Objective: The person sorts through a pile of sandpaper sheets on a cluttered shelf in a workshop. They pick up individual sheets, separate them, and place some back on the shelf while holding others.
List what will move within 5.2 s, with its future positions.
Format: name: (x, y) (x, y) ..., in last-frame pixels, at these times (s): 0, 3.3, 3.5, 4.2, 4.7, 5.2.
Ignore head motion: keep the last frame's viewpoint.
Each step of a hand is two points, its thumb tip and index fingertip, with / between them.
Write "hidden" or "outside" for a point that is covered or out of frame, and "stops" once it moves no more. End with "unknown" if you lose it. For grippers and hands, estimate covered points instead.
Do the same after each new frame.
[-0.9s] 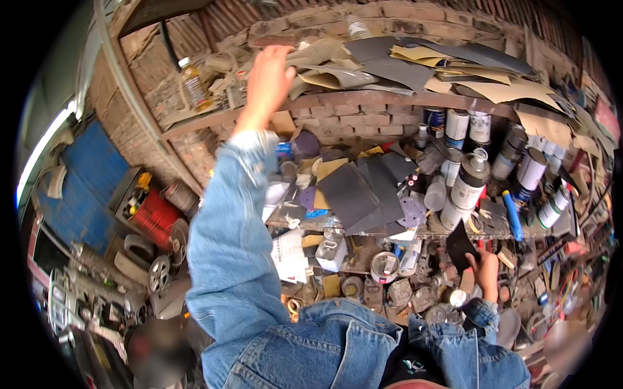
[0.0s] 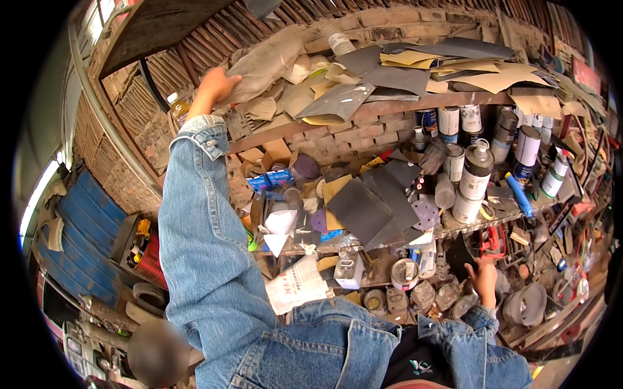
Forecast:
dusty beige plastic bag: (265, 64) outside outside outside outside outside
left hand: (240, 78)/(223, 75) outside outside outside outside outside
right hand: (467, 266)/(475, 265) (275, 387)/(276, 384) (287, 386)/(283, 384) outside outside outside

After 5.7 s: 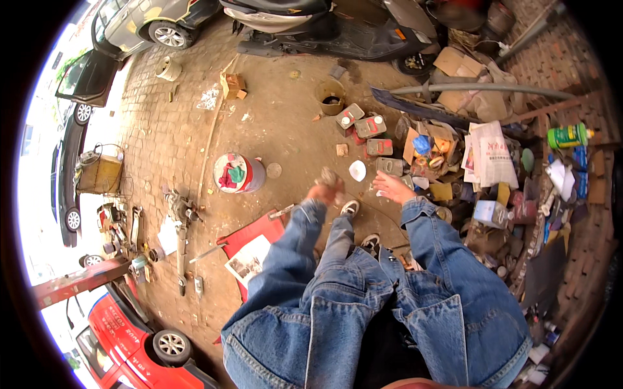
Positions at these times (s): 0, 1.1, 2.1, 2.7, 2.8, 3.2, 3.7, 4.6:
dusty beige plastic bag: (329, 181) (275, 108) stops
left hand: (336, 182)/(338, 178) (425, 204)/(427, 185) (490, 268)/(492, 263) (513, 231)/(509, 221) (510, 229)/(506, 217) (509, 239)/(505, 228) (513, 238)/(509, 228) (513, 234)/(520, 224)
right hand: (379, 171)/(373, 179) (497, 210)/(484, 190) (521, 335)/(522, 327) unknown

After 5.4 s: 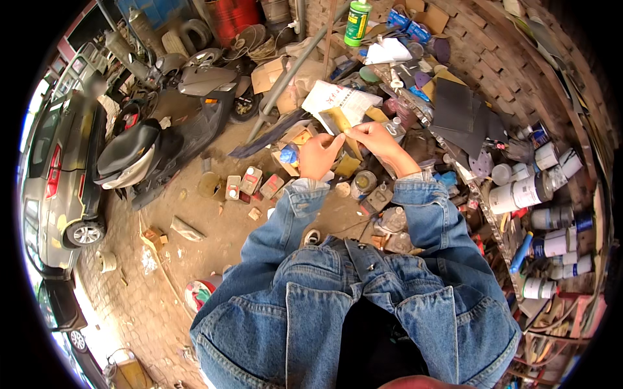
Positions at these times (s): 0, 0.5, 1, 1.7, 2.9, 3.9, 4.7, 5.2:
grey sandpaper sheet with yellow back: (340, 126) (300, 139) (270, 149) (245, 189) (293, 181) (287, 189) (193, 245) (150, 246)
grey sandpaper sheet with yellow back: hidden hidden hidden hidden (514, 5) outside (211, 161) (138, 201)
left hand: (341, 138)/(333, 143) (288, 151)/(291, 149) (259, 168)/(260, 165) (235, 189)/(233, 188) (279, 186)/(277, 183) (275, 191)/(271, 189) (189, 256)/(187, 257) (155, 265)/(157, 268)
right hand: (347, 130)/(349, 142) (316, 131)/(315, 139) (284, 143)/(287, 147) (357, 78)/(359, 66) (511, 20)/(514, 15) outside (208, 152)/(211, 151) (158, 196)/(160, 193)

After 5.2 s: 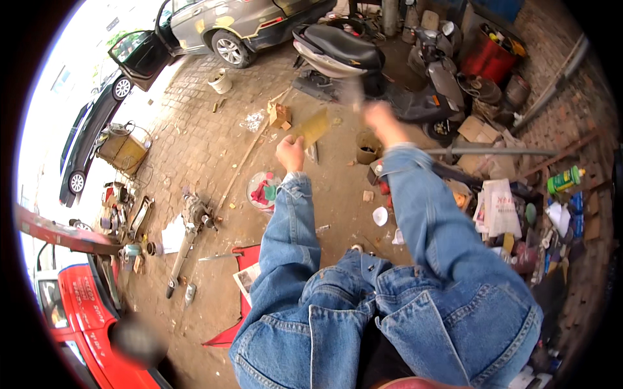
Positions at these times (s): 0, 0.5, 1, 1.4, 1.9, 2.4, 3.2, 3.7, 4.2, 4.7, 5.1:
grey sandpaper sheet with yellow back: (312, 127) (310, 135) (320, 134) (332, 134) (361, 120) (382, 119) (434, 30) (389, 118) (392, 129) (353, 139) (355, 143)
grey sandpaper sheet with yellow back: (351, 95) (354, 119) (365, 115) (380, 118) (375, 118) (374, 97) (382, 94) (386, 92) (390, 102) (342, 116) (355, 118)
left hand: (298, 143)/(295, 146) (296, 145)/(293, 144) (311, 146)/(308, 147) (322, 146)/(319, 146) (356, 146)/(353, 139) (384, 155)/(374, 141) (278, 152)/(294, 145) (310, 138)/(316, 135) (384, 151)/(381, 149) (358, 158)/(351, 163) (353, 163)/(346, 167)
right hand: (372, 113)/(374, 114) (374, 122)/(373, 124) (384, 126)/(382, 126) (402, 129)/(399, 128) (381, 138)/(381, 140) (393, 126)/(395, 132) (429, 67)/(433, 69) (396, 137)/(394, 133) (402, 148)/(401, 144) (463, 120)/(450, 93) (388, 142)/(388, 135)

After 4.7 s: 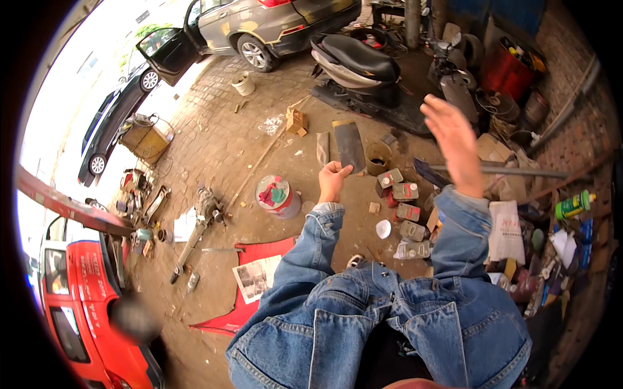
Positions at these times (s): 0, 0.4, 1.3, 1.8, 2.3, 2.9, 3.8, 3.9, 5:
grey sandpaper sheet with yellow back: (349, 147) (351, 151) (370, 160) (405, 138) (356, 168) (362, 156) (380, 159) (380, 158) (366, 179)
grey sandpaper sheet with yellow back: (341, 124) (353, 127) (343, 167) (350, 159) (329, 150) (331, 151) hidden hidden hidden
left hand: (353, 166)/(345, 170) (348, 170)/(339, 173) (339, 168)/(343, 168) (325, 167)/(324, 167) (326, 165)/(329, 163) (329, 161)/(331, 159) (353, 164)/(360, 168) (354, 164)/(360, 169) (341, 182)/(337, 191)
right hand: (446, 134)/(440, 104) (382, 153)/(387, 146) (393, 156)/(392, 162) (423, 155)/(421, 146) (374, 199)/(360, 185) (382, 189)/(382, 188) (402, 158)/(407, 160) (401, 158)/(407, 160) (387, 182)/(379, 178)

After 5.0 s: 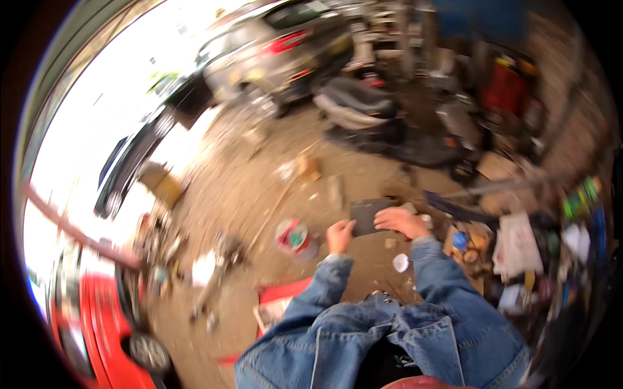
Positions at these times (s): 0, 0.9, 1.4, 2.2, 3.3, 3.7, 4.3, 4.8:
grey sandpaper sheet with yellow back: (370, 216) (440, 255) (455, 260) (438, 249) (396, 174) (378, 176) (388, 177) (330, 220)
grey sandpaper sheet with printed yellow back: hidden hidden hidden hidden (427, 209) (426, 172) (421, 170) (357, 213)
left hand: (347, 222)/(345, 230) (425, 251)/(420, 252) (440, 256)/(433, 260) (422, 246)/(419, 247) (388, 183)/(388, 191) (366, 188)/(367, 197) (394, 187)/(395, 195) (340, 227)/(335, 242)

